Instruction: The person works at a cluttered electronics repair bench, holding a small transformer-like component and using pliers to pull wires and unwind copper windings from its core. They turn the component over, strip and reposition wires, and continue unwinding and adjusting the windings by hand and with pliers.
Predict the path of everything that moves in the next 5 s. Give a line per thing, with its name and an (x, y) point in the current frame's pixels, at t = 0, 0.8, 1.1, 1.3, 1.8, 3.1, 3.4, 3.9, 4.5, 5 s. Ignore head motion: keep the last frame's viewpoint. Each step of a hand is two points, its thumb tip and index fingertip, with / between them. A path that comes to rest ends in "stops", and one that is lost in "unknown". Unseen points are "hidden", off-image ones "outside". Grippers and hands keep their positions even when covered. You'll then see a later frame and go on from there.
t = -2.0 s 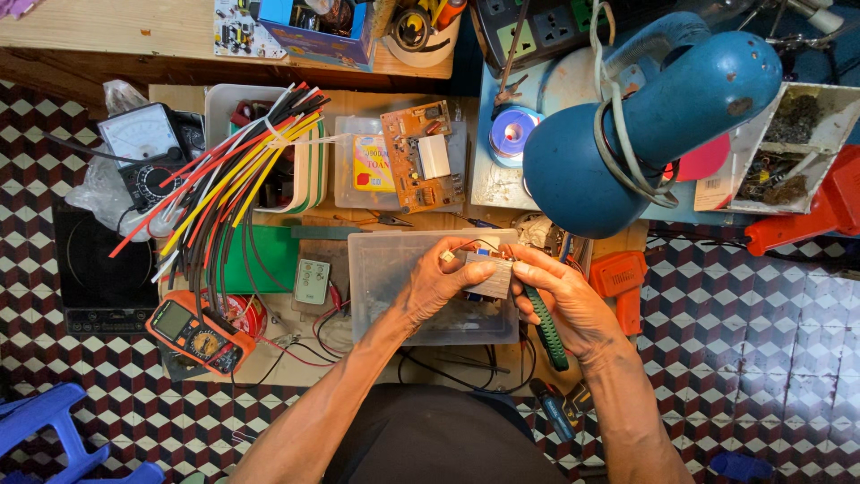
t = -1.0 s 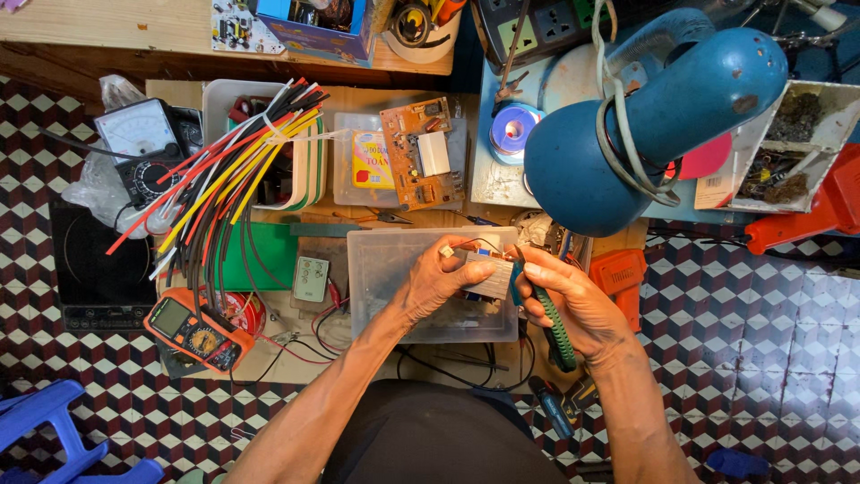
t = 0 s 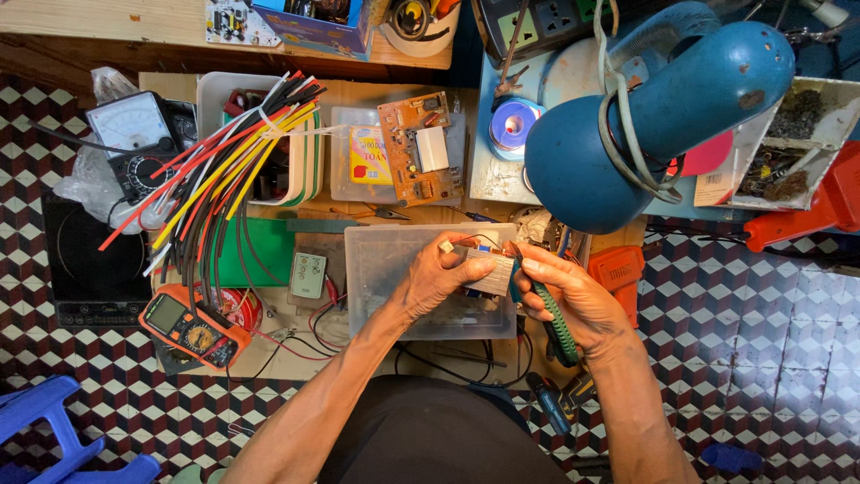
small transformer with copper windings: (488, 273) (481, 270) (482, 270) (481, 270) (482, 272) (485, 275) (487, 277) (487, 258) (509, 278) (523, 270)
green-handled pliers: (551, 315) (551, 318) (544, 315) (544, 314) (552, 313) (560, 310) (572, 308) (548, 354) (536, 366) (528, 367)
left hand: (485, 266)/(477, 244) (477, 257)/(476, 247) (473, 255)/(478, 252) (474, 255)/(477, 251) (475, 257)/(480, 256) (475, 244)/(494, 265) (476, 246)/(494, 266) (456, 226)/(502, 250) (484, 254)/(514, 262) (452, 225)/(451, 210)
right hand: (532, 265)/(507, 246) (532, 275)/(509, 250) (522, 272)/(503, 245) (522, 269)/(502, 244) (532, 263)/(508, 247) (536, 259)/(509, 244) (549, 257)/(520, 241) (561, 285)/(536, 255) (547, 293)/(522, 272) (562, 293)/(552, 276)

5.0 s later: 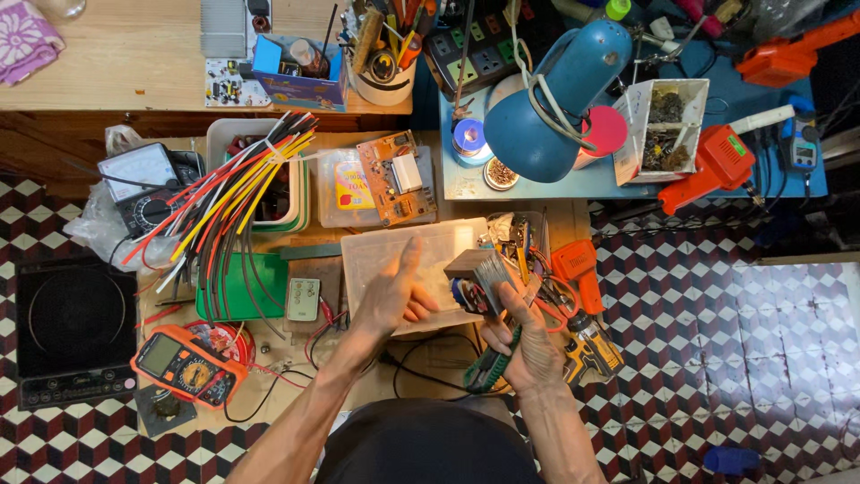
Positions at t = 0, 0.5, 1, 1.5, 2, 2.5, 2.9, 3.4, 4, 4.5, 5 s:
small transformer with copper windings: (478, 282) (470, 263) (466, 234) (469, 241) (467, 245) (468, 252) (470, 256) (471, 258) stops
green-handled pliers: (494, 360) (488, 337) (550, 352) (532, 299) (521, 297) (518, 298) (519, 301) (525, 302) (523, 304) (533, 298) (522, 305)
left hand: (418, 252)/(416, 247) (484, 292)/(463, 230) (492, 255)/(459, 211) (491, 268)/(465, 215) (484, 271)/(465, 217) (485, 280)/(468, 226) (487, 284)/(473, 227) (486, 285)/(473, 230) (485, 286)/(472, 229) stops
right hand: (509, 294)/(501, 285) (490, 267)/(488, 267) (543, 298)/(517, 295) (529, 260)/(509, 251) (511, 254)/(487, 240) (505, 255)/(482, 243) (504, 259)/(481, 248) (510, 258)/(486, 249) (507, 263)/(483, 249) (520, 254)/(496, 245) (506, 262)/(483, 250)

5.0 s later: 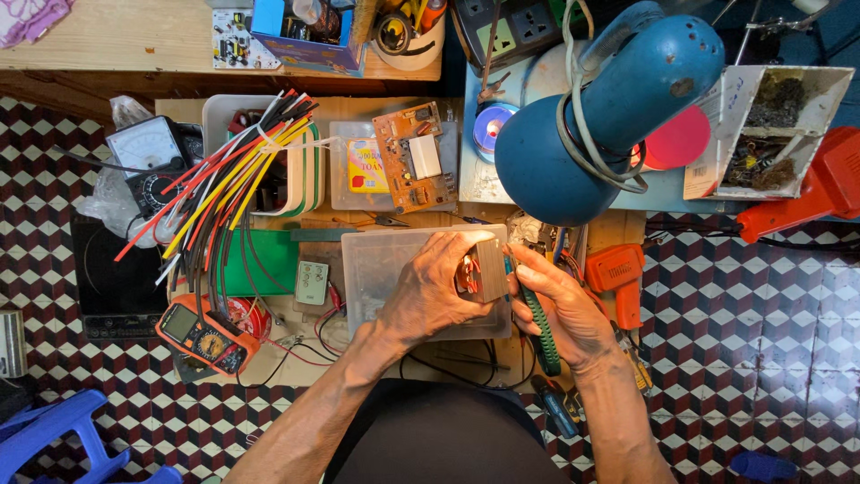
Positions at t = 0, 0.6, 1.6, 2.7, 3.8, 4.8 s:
green-handled pliers: (539, 323) (541, 323) (546, 324) (544, 326) (544, 326) (578, 312)
left hand: (492, 302)/(487, 235) (486, 308)/(483, 238) (491, 308)/(484, 240) (495, 306)/(480, 240) (492, 299)/(481, 245) (481, 290)/(477, 254)
right hand: (526, 272)/(503, 248) (522, 275)/(502, 248) (533, 271)/(505, 254) (525, 278)/(499, 256) (527, 283)/(500, 256) (565, 265)/(538, 243)

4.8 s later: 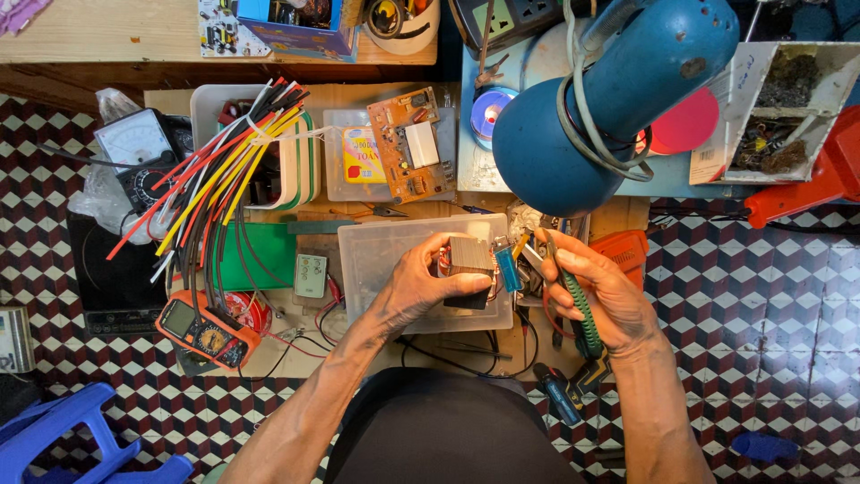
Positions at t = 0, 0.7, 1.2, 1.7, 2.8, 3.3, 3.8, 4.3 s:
green-handled pliers: (579, 302) (544, 318) (548, 318) (563, 319) (560, 312) (569, 310) (558, 315) (554, 314)
left hand: (479, 282)/(475, 245) (460, 248)/(480, 260) (462, 245)/(482, 260) (464, 242)/(482, 257) (463, 244)/(483, 265) (454, 235)/(484, 250) (448, 230)/(487, 253) (448, 229)/(486, 252)
right hand: (566, 255)/(538, 233) (519, 272)/(494, 250) (530, 268)/(502, 253) (548, 270)/(521, 246) (540, 262)/(512, 248) (556, 264)/(527, 244) (530, 269)/(500, 253) (526, 269)/(501, 252)

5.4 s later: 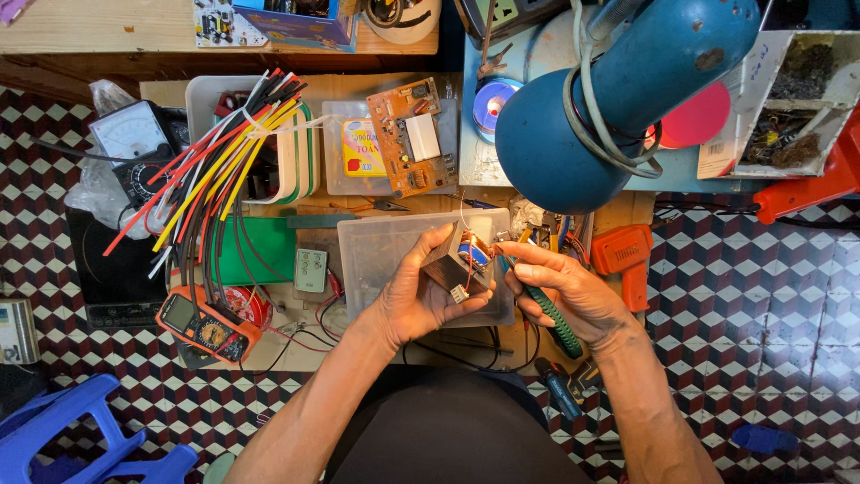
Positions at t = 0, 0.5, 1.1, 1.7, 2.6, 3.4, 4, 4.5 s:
green-handled pliers: (551, 312) (555, 310) (586, 294) (558, 310) (548, 314) (546, 317) (545, 316) (568, 302)
right hand: (524, 266)/(495, 249) (529, 266)/(498, 248) (569, 248)/(536, 227) (533, 261)/(504, 243) (523, 264)/(499, 246) (526, 270)/(502, 247) (522, 266)/(498, 250) (550, 252)/(521, 235)

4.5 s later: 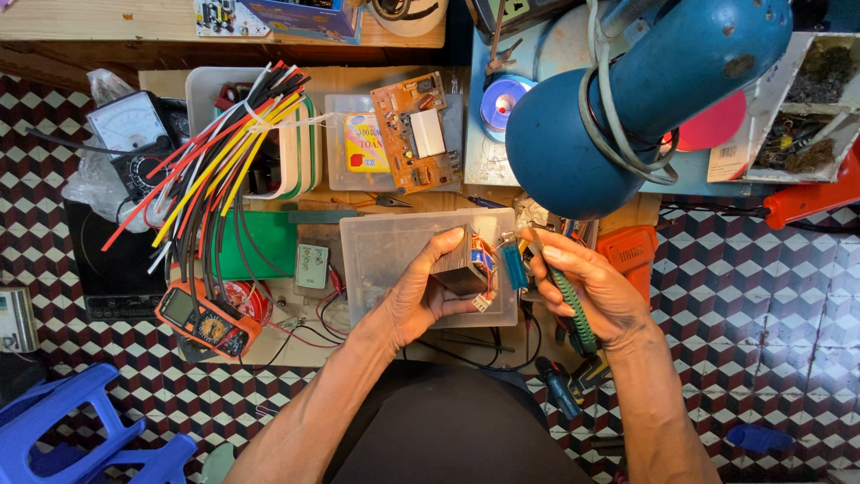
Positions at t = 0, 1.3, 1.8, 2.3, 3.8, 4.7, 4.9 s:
green-handled pliers: (570, 301) (565, 310) (542, 315) (562, 307) (539, 320) (561, 307) (583, 304)
left hand: (453, 232)/(482, 253) (459, 239)/(479, 257) (462, 246)/(477, 266) (464, 248)/(478, 262) (479, 263)/(471, 256) (478, 265)/(470, 260) (473, 277)/(455, 252)
right hand: (553, 251)/(523, 233) (547, 259)/(522, 239) (515, 260)/(496, 245) (540, 254)/(515, 238) (515, 269)/(498, 252) (541, 255)/(519, 241) (576, 252)/(558, 239)

